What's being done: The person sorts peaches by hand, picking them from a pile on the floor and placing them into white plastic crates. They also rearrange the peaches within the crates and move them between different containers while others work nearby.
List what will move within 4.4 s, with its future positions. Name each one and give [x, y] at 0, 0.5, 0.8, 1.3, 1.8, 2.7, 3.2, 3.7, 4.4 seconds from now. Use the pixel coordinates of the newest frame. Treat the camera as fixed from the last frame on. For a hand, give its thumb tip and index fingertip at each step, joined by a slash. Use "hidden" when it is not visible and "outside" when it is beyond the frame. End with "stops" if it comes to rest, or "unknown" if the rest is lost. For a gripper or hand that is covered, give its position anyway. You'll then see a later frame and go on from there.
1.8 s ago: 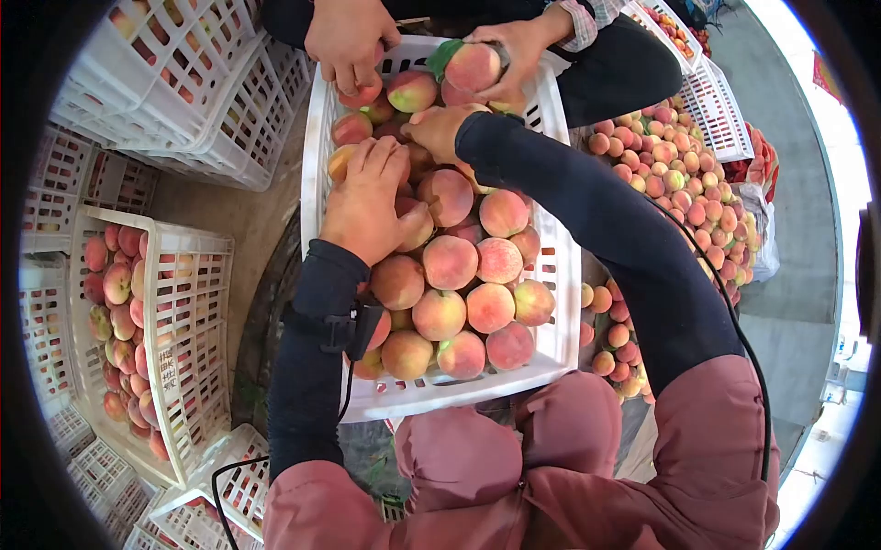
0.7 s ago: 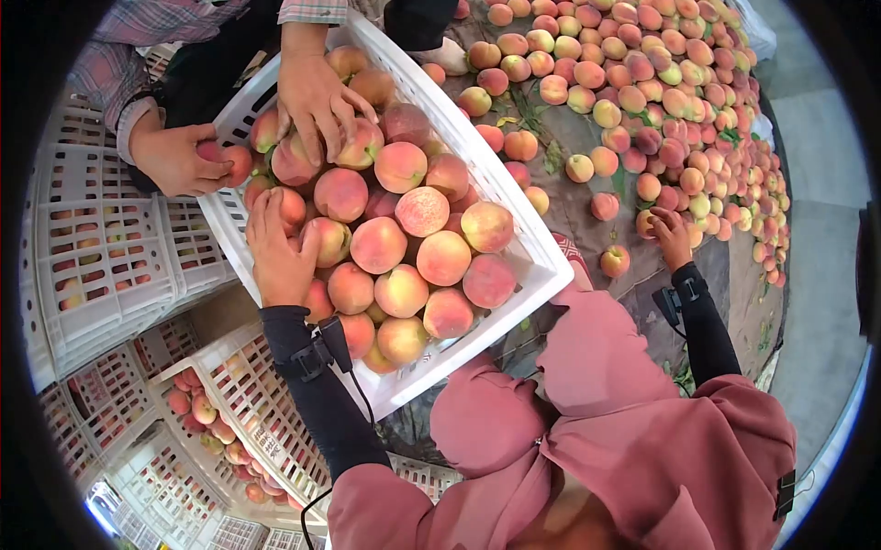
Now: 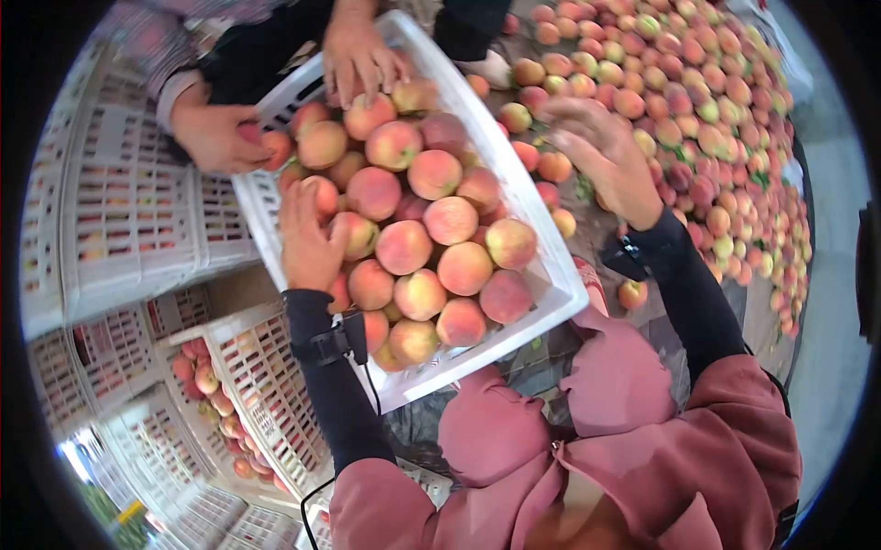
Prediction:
pink-orange peach: [394, 144] [310, 129] [330, 145] [287, 178] [290, 180] [310, 201] stops
yellow-orange peach: [633, 191] [633, 191] [633, 191] [633, 191] [633, 191] [633, 191] [633, 178] [379, 119] [331, 161]
left hand: [339, 217]/[314, 183] [340, 223]/[306, 191] [338, 224]/[305, 195] [337, 223]/[304, 191] [310, 205]/[289, 184] [299, 201]/[290, 180] [293, 214]/[279, 194] [308, 207]/[292, 185] [306, 208]/[289, 185]
right hand: [557, 143]/[543, 115] [325, 157]/[298, 154] [326, 168]/[303, 142] [275, 194]/[266, 160] [265, 165]/[266, 175] [649, 220]/[651, 208] [640, 170]/[633, 165] [384, 139]/[372, 93] [340, 181]/[329, 133]

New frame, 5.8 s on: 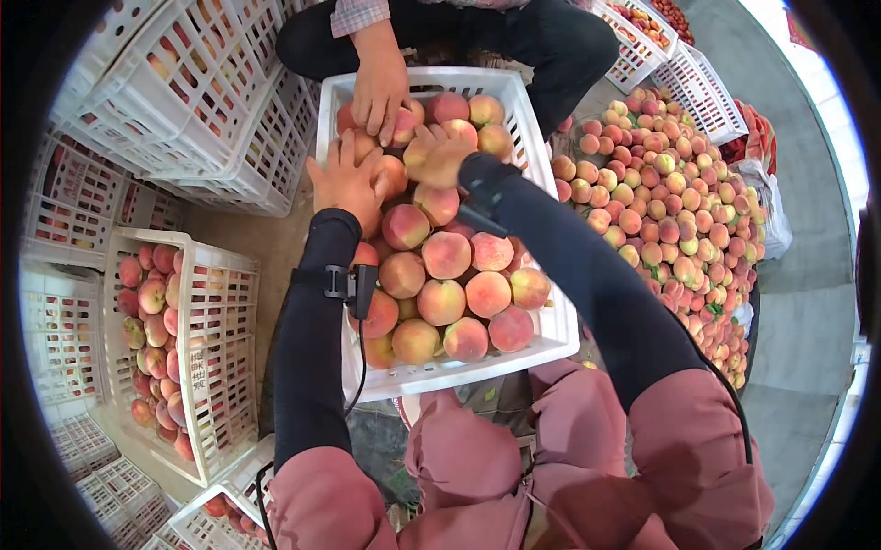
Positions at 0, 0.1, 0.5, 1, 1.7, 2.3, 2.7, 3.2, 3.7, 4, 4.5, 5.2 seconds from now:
left hand: [378, 175]/[375, 148] [379, 177]/[372, 146] [377, 177]/[364, 134] [450, 151]/[447, 117] [457, 137]/[457, 117] [392, 147]/[387, 125] [456, 241]/[450, 193] [434, 205]/[431, 177] [454, 213]/[454, 186] [453, 215]/[447, 188] [450, 210]/[446, 190] [423, 176]/[430, 146]
right hand: [416, 161]/[420, 128] [420, 130]/[421, 112] [406, 136]/[417, 120] [467, 120]/[455, 115] [486, 128]/[484, 108] [551, 233]/[543, 203] [550, 235]/[534, 211] [521, 215]/[522, 190] [495, 239]/[490, 233] [507, 201]/[507, 198] [476, 202]/[474, 195] [560, 287]/[560, 245]

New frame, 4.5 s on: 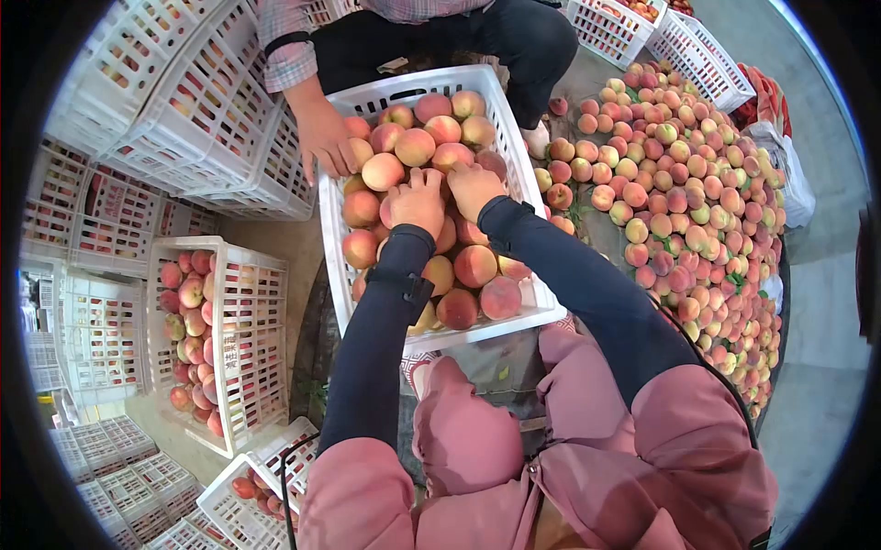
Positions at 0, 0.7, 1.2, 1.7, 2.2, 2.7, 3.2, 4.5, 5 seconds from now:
white plastic crate of peaches: [434, 213] [434, 213] [428, 223] [429, 230] [431, 211] [436, 211] [439, 218] stops
left hand: [434, 195]/[429, 177] [409, 169]/[414, 142] [350, 320]/[333, 312] [353, 308]/[342, 308] [353, 304]/[331, 305] [355, 306]/[336, 307] [379, 207]/[367, 177] [396, 149]/[398, 126] [394, 141]/[396, 128]
right hand: [458, 185]/[457, 180] [542, 254]/[535, 214] [536, 256]/[543, 217] [543, 262]/[541, 221] [528, 262]/[516, 245] [452, 168]/[444, 149] [412, 165]/[419, 155] [438, 158]/[441, 149] [440, 162]/[436, 158]

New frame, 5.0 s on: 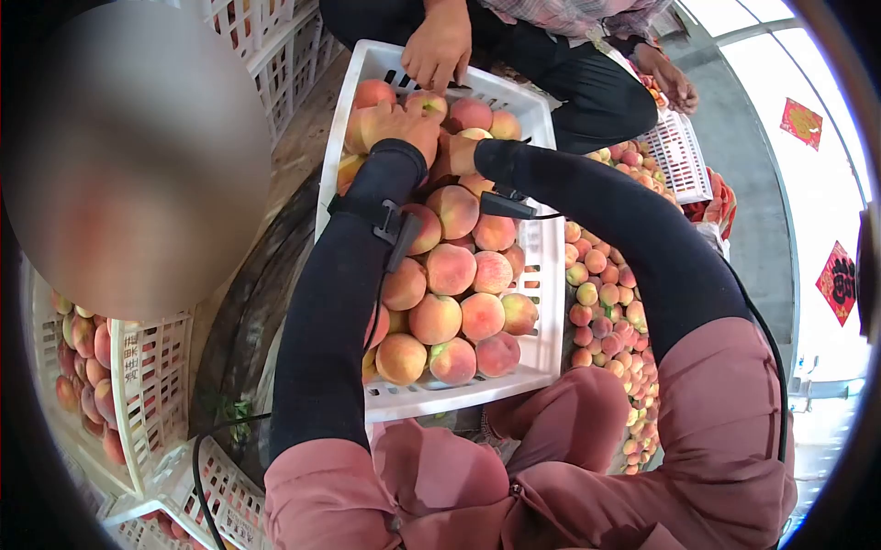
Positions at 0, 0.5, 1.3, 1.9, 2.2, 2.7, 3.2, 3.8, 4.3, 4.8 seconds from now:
yellow-orange peach: hidden hidden hidden [449, 153] [460, 140] [556, 355] [547, 318] stops
red and yellow-green peach: hidden hidden hidden hidden hidden hidden [596, 253] [608, 238] [469, 159] [447, 158]
left hand: [426, 135]/[434, 120] [424, 134]/[424, 115] [436, 134]/[433, 121] [435, 127]/[430, 119] [435, 127]/[433, 112] [415, 126]/[423, 104] [417, 120]/[416, 100] [425, 126]/[428, 105] stops
right hand: [437, 171]/[432, 165] [469, 185]/[457, 178] [437, 189]/[435, 186] [439, 179]/[452, 156] [464, 164]/[457, 148] [578, 349]/[571, 345] [592, 262]/[599, 256] [602, 236]/[619, 227] [471, 180]/[471, 131] [437, 169]/[441, 127]

